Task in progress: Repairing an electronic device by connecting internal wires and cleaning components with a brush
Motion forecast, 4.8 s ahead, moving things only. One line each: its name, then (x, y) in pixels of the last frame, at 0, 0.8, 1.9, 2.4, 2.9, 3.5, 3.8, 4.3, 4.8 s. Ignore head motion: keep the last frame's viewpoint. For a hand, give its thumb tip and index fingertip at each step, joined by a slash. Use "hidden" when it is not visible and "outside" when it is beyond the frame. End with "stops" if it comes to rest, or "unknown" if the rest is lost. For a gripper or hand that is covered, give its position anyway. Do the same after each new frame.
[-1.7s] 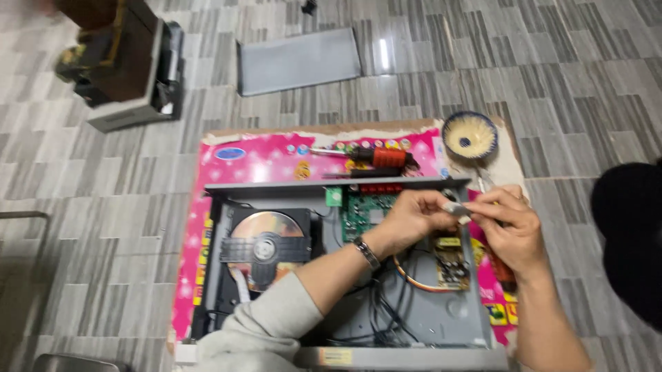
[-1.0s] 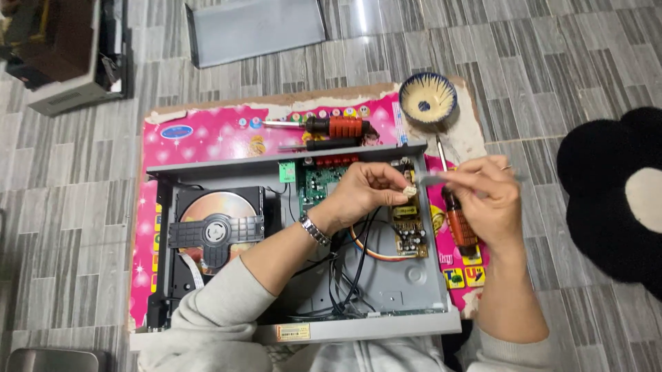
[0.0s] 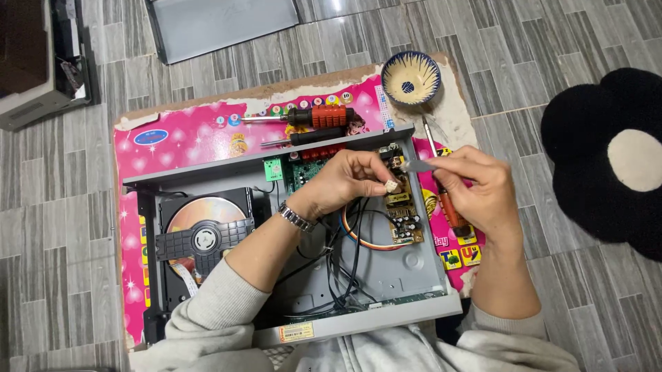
grey-blue toothbrush: (447, 167) (431, 181) (443, 166) (442, 191) (415, 173) (419, 165) (451, 151) (446, 153) (437, 156)
black power cable with white plug: (391, 186) (388, 189) (377, 174) (374, 153) (386, 158) (393, 152) stops
left hand: (390, 192)/(392, 180) (388, 202)/(389, 184) (378, 181)/(376, 164) (378, 161)/(374, 144) (384, 157)/(388, 145) (389, 152)/(386, 149) (387, 149)/(397, 146) (381, 145)/(388, 149) (388, 151)/(391, 152)
right hand: (430, 169)/(426, 164) (416, 180)/(410, 176) (432, 157)/(425, 156) (414, 186)/(416, 171) (388, 172)/(384, 167) (399, 166)/(388, 161) (418, 145)/(415, 146) (419, 147)/(418, 156) (417, 151)/(411, 149)

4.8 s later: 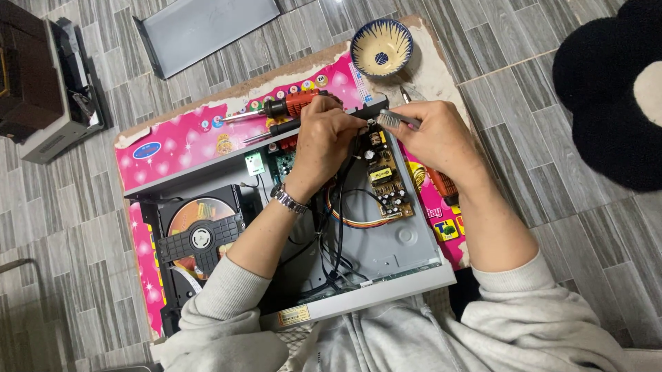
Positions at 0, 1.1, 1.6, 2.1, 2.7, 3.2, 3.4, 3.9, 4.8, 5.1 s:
grey-blue toothbrush: (410, 123) (411, 130) (411, 125) (412, 125) (413, 127) (409, 131) (412, 131) (422, 131) (409, 126) (410, 128)
left hand: (361, 126)/(364, 127) (362, 125)/(361, 117) (356, 125)/(358, 124) (360, 123)/(357, 131) (359, 123)/(357, 129) (311, 175)/(318, 180) (326, 222)/(323, 226) (354, 227)/(347, 226) (351, 252)/(340, 249) (327, 239)/(323, 250)
right hand: (389, 121)/(383, 120) (416, 132)/(385, 131) (404, 127)/(378, 114) (403, 127)/(377, 114) (405, 127)/(380, 114) (403, 134)/(379, 117) (402, 131)/(380, 121) (408, 131)/(387, 117) (384, 130)/(382, 114) (387, 133)/(384, 118)

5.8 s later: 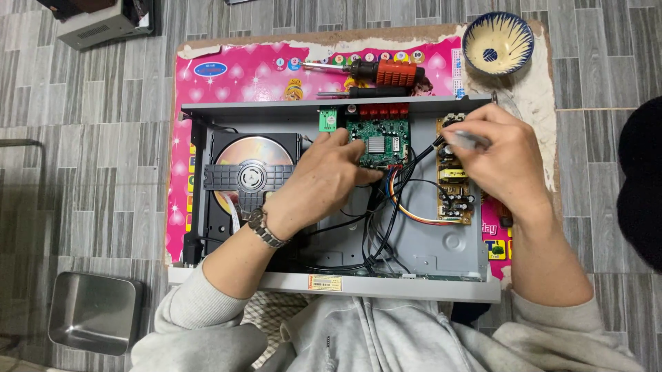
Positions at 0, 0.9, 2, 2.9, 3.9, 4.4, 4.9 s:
grey-blue toothbrush: (478, 142) (431, 139) (430, 140) (424, 128) (442, 146) (442, 135) (456, 182)
black cable with small white connector: hidden hidden hidden (403, 157) (392, 162) (374, 135) (390, 176)
left hand: (363, 177)/(384, 177) (369, 179)/(364, 181) (353, 203)/(370, 164) (358, 198)/(364, 170) (394, 171)/(391, 161) (371, 143)/(377, 135) (389, 178)/(395, 169)
right hand: (447, 133)/(445, 129) (399, 147)/(413, 157) (400, 143)/(416, 155) (412, 146)/(420, 160) (402, 169)/(398, 176) (437, 153)/(429, 91) (424, 184)/(404, 170)

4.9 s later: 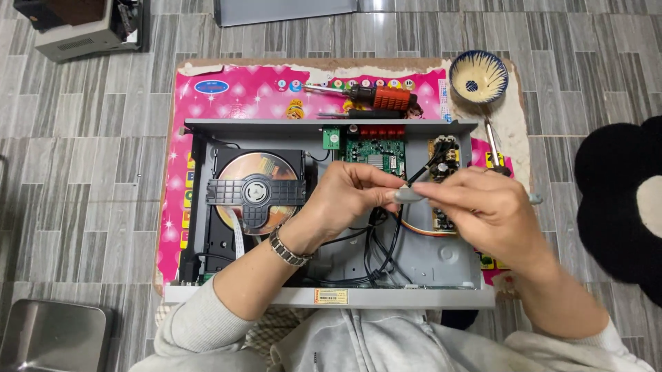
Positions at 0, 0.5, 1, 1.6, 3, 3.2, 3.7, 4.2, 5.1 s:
grey-blue toothbrush: (465, 196) (476, 187) (476, 186) (479, 181) (473, 177) (466, 178) (474, 181) (472, 184) (471, 188)
right hand: (434, 198)/(419, 185) (444, 188)/(433, 179) (453, 183)/(440, 174) (443, 169)/(431, 163) (441, 174)/(429, 174) (435, 174)/(420, 176) (437, 173)/(423, 175) (432, 178)/(421, 178) (429, 184)/(420, 182)

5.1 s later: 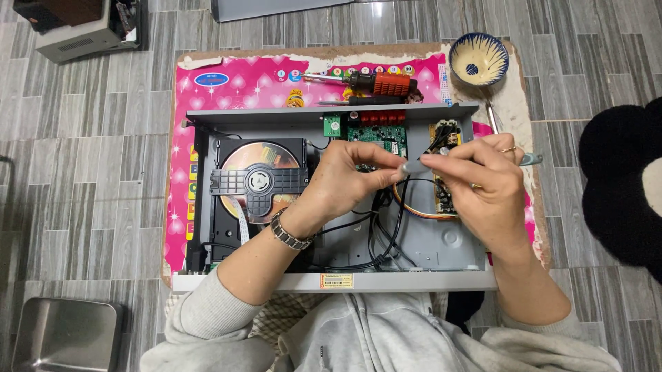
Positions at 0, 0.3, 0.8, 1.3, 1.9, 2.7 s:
grey-blue toothbrush: (474, 162) (471, 163) (487, 163) (510, 154) (492, 135) (482, 124)
black cable with small white connector: (401, 168) (405, 166) (396, 154) (394, 151) (395, 152) hidden
left hand: (404, 179)/(405, 162) (401, 176)/(403, 161) (390, 153)/(398, 149) (380, 156)/(388, 156) (386, 152)/(389, 153) (402, 150)/(396, 153)
right hand: (432, 161)/(422, 159) (435, 155)/(423, 150) (459, 151)/(448, 142) (460, 148)/(451, 141) (441, 141)/(424, 147) (439, 139)/(414, 134)

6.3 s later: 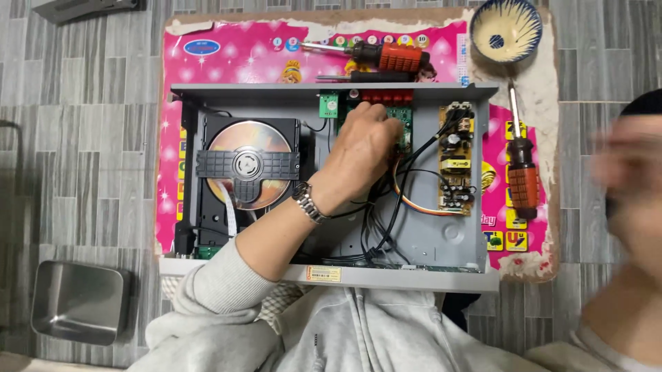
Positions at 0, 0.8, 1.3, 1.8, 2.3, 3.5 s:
grey-blue toothbrush: hidden (506, 126) (500, 133) (514, 135) (516, 135) (537, 135)
left hand: (381, 143)/(390, 142) (382, 139)/(391, 139) (391, 139)/(398, 139) (389, 136)/(395, 140) (396, 130)/(401, 137) (395, 134)/(398, 144)
right hand: (578, 145)/(551, 135) (442, 127)/(424, 133) (450, 119)/(437, 111) (463, 117)/(449, 109) (463, 118)/(452, 107) (485, 113)/(479, 97)

